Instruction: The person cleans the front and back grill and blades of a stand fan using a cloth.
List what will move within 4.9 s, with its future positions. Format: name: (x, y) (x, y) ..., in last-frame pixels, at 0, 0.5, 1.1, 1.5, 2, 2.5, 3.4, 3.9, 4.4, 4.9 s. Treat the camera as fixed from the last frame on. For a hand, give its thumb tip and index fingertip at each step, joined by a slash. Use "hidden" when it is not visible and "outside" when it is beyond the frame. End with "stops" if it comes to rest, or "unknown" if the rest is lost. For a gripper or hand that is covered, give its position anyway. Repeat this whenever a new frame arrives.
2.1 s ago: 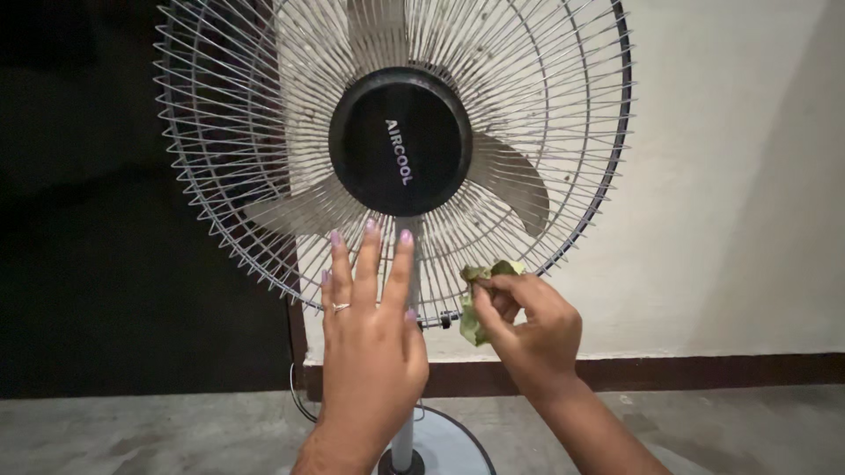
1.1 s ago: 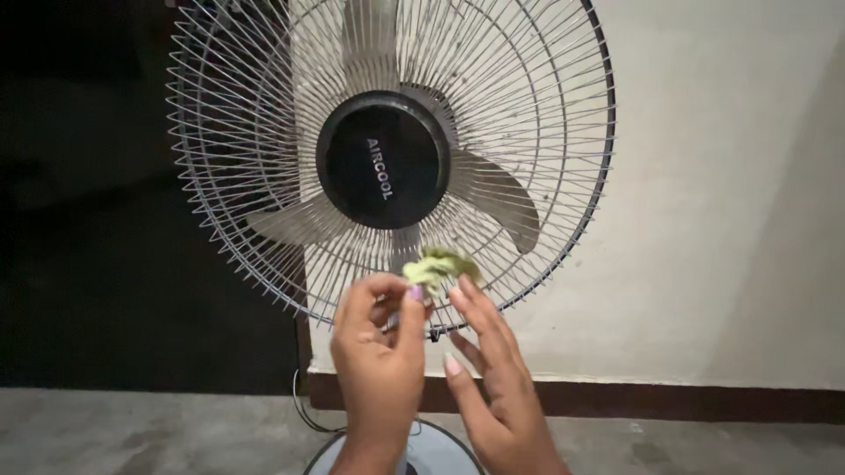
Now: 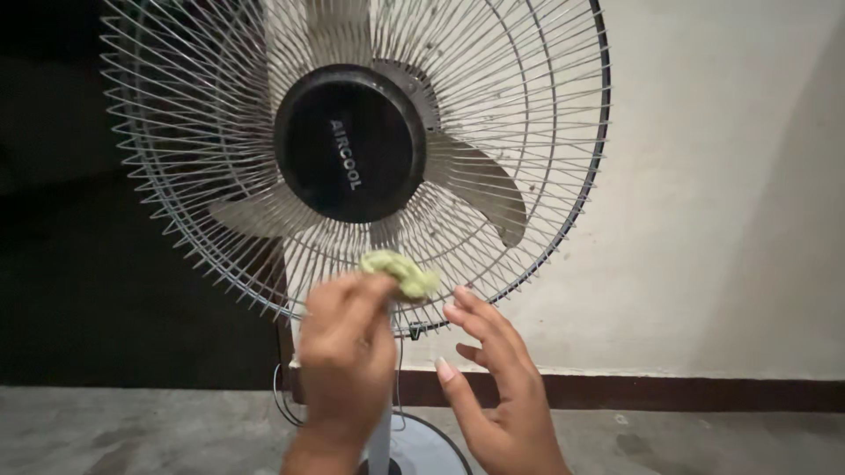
small light green cloth: (400, 274) (415, 304) (414, 312) (398, 286) (403, 308) (403, 294) (371, 261) (390, 282) (375, 287) (410, 260)
left hand: (380, 305)/(385, 278) (392, 328)/(409, 302) (394, 329)/(406, 306) (377, 297)/(384, 283) (380, 311)/(389, 301) (379, 303)/(387, 294) (336, 301)/(333, 271) (335, 311)/(333, 279) (322, 315)/(321, 286) (316, 316)/(315, 285)
right hand: (446, 366)/(449, 309) (449, 360)/(452, 304) (442, 363)/(450, 298) (433, 369)/(448, 294) (440, 367)/(457, 290) (428, 375)/(442, 303) (379, 277)/(352, 254) (390, 323)/(368, 292) (381, 315)/(358, 290) (424, 277)/(399, 263)

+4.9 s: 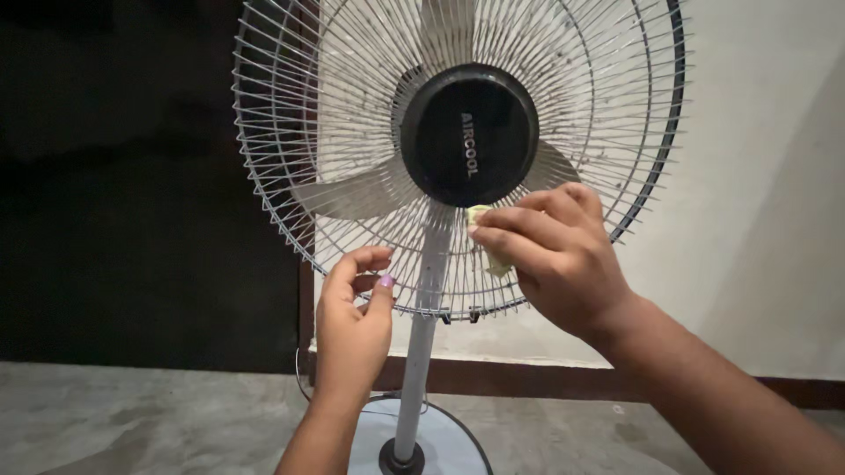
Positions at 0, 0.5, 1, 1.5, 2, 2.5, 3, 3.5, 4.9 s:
small light green cloth: (487, 235) (488, 295) (467, 299) (464, 274) (460, 231) (444, 269) (436, 300) (442, 246) (423, 283)
left hand: (389, 280)/(389, 254) (393, 279)/(393, 251) (394, 278)/(392, 252) (391, 277)/(387, 250) (391, 281)/(390, 257) (391, 285)/(389, 257) (387, 286)/(389, 258) (387, 288)/(387, 257) (381, 297)/(381, 261)
right hand: (496, 250)/(480, 237) (487, 312)/(476, 299) (475, 330)/(455, 303) (471, 287)/(453, 274) (470, 226)/(457, 210) (455, 271)/(437, 250) (435, 299)/(420, 283) (449, 260)/(432, 245) (436, 296)/(424, 281)

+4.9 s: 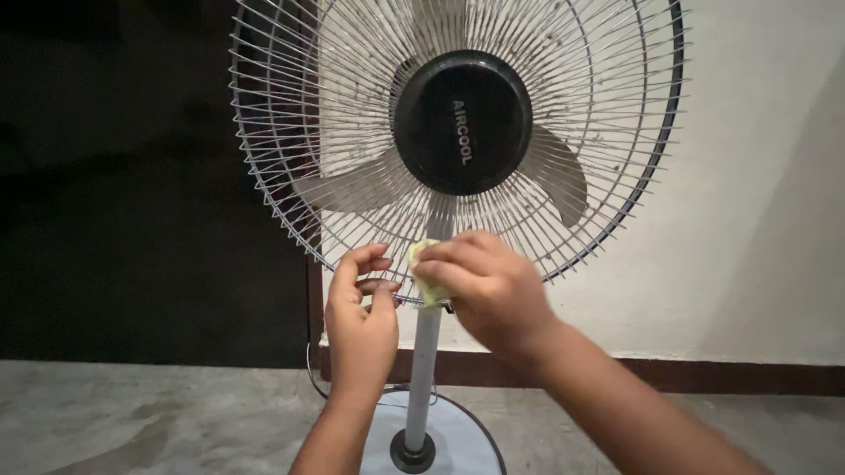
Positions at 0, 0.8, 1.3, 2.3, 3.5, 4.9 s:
small light green cloth: (425, 270) (421, 301) (433, 285) (420, 321) (402, 284) (415, 300)
left hand: (386, 286)/(384, 250) (386, 293)/(380, 263) (400, 296)/(405, 285) (406, 307)/(403, 303) (405, 308)/(412, 293) (419, 316)/(422, 304)
right hand: (439, 283)/(426, 268) (432, 316)/(416, 305) (452, 295)/(432, 279) (435, 341)/(417, 310) (474, 320)/(473, 301) (456, 290)/(461, 281)

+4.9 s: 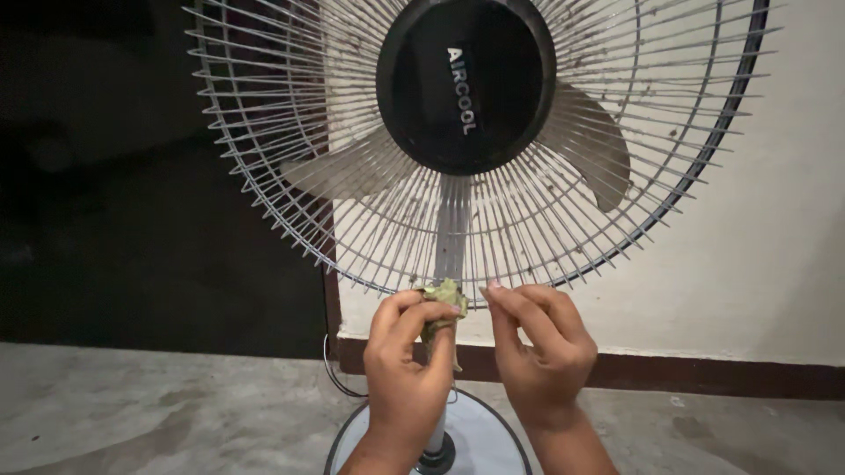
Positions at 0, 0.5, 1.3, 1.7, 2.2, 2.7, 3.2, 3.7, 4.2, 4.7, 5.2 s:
small light green cloth: (442, 306) (455, 319) (446, 317) (443, 304) (431, 268) (424, 281) (424, 309) (422, 328) (459, 317) (428, 250) (489, 201)
left hand: (447, 325)/(451, 312) (458, 338)/(462, 324) (446, 335)/(451, 320) (440, 325)/(447, 307) (439, 296)/(441, 274) (433, 310)/(430, 292) (426, 335)/(427, 317) (424, 349)/(429, 337) (411, 338)/(411, 296) (402, 333)/(406, 299) (403, 335)/(407, 301)
right hand: (493, 295)/(499, 284) (498, 330)/(502, 317) (495, 363)/(487, 345) (500, 336)/(489, 322) (485, 355)/(475, 346) (506, 340)/(494, 328) (518, 329)/(504, 317) (490, 346)/(480, 335) (469, 317)/(462, 282) (446, 266)/(442, 252) (491, 222)/(492, 203)

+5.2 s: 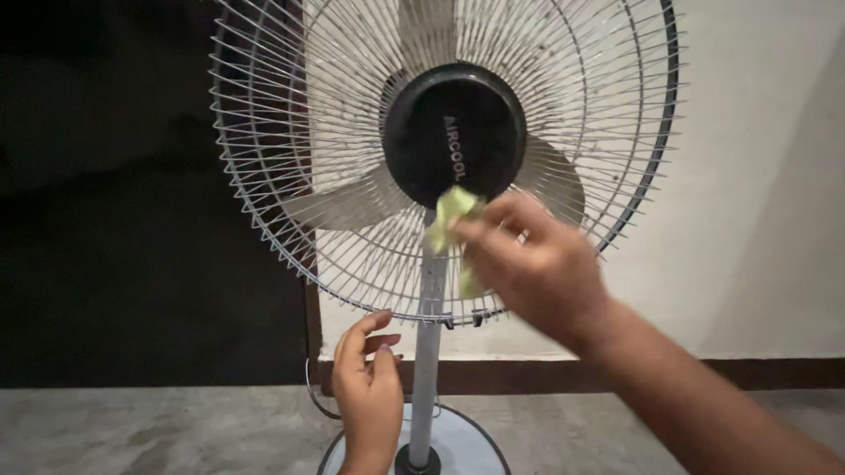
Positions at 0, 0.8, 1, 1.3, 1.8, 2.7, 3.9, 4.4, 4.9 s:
small light green cloth: (457, 230) (482, 254) (495, 303) (496, 262) (456, 253) (500, 272) (464, 255) (463, 221) (453, 268)
left hand: (384, 349)/(386, 318) (420, 334)/(406, 285) (428, 327)/(412, 282) (423, 322)/(413, 279) (433, 320)/(422, 271) (427, 312)/(428, 246) (424, 312)/(420, 248) (415, 312)/(413, 247) (411, 310)/(408, 249)
right hand: (459, 246)/(459, 231) (506, 265)/(491, 249) (520, 319)/(498, 305) (516, 273)/(503, 263) (491, 269)/(468, 254) (531, 283)/(509, 279) (484, 274)/(469, 270) (486, 242)/(481, 227) (468, 282)/(455, 270)

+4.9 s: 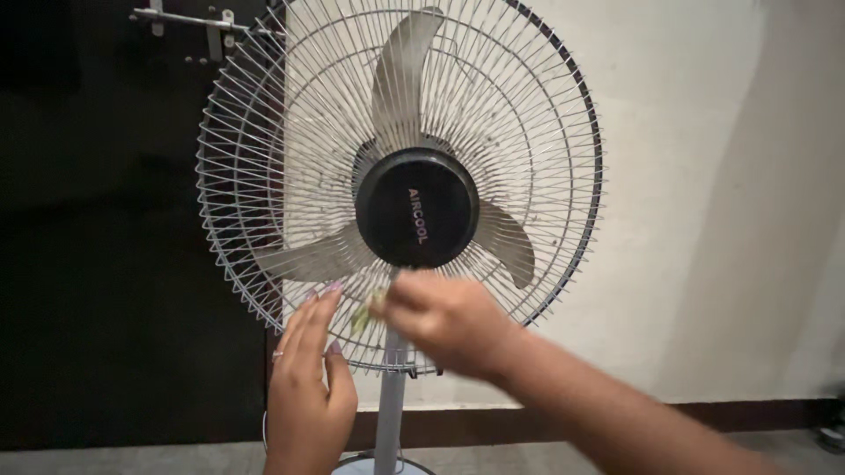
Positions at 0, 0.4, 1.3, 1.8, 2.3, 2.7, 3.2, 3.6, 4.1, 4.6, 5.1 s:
small light green cloth: (368, 311) (363, 314) (362, 298) (342, 323) (367, 283) (372, 283) (347, 318) (372, 277) (356, 314) stops
left hand: (331, 353)/(331, 292) (327, 352)/(331, 294) (328, 356)/(333, 297) (331, 351)/(328, 302) (379, 336)/(362, 288) (391, 316)/(369, 282) (356, 342)/(336, 317) (386, 306)/(368, 281) (360, 342)/(339, 317) stops
right hand: (382, 325)/(371, 313) (376, 342)/(367, 331) (387, 310)/(378, 301) (364, 340)/(352, 333) (374, 311)/(378, 292) (401, 220)/(386, 187) (383, 223)/(366, 174) (372, 221)/(374, 177) (372, 220)/(374, 179) (371, 223)/(379, 189) (376, 220)/(379, 188)

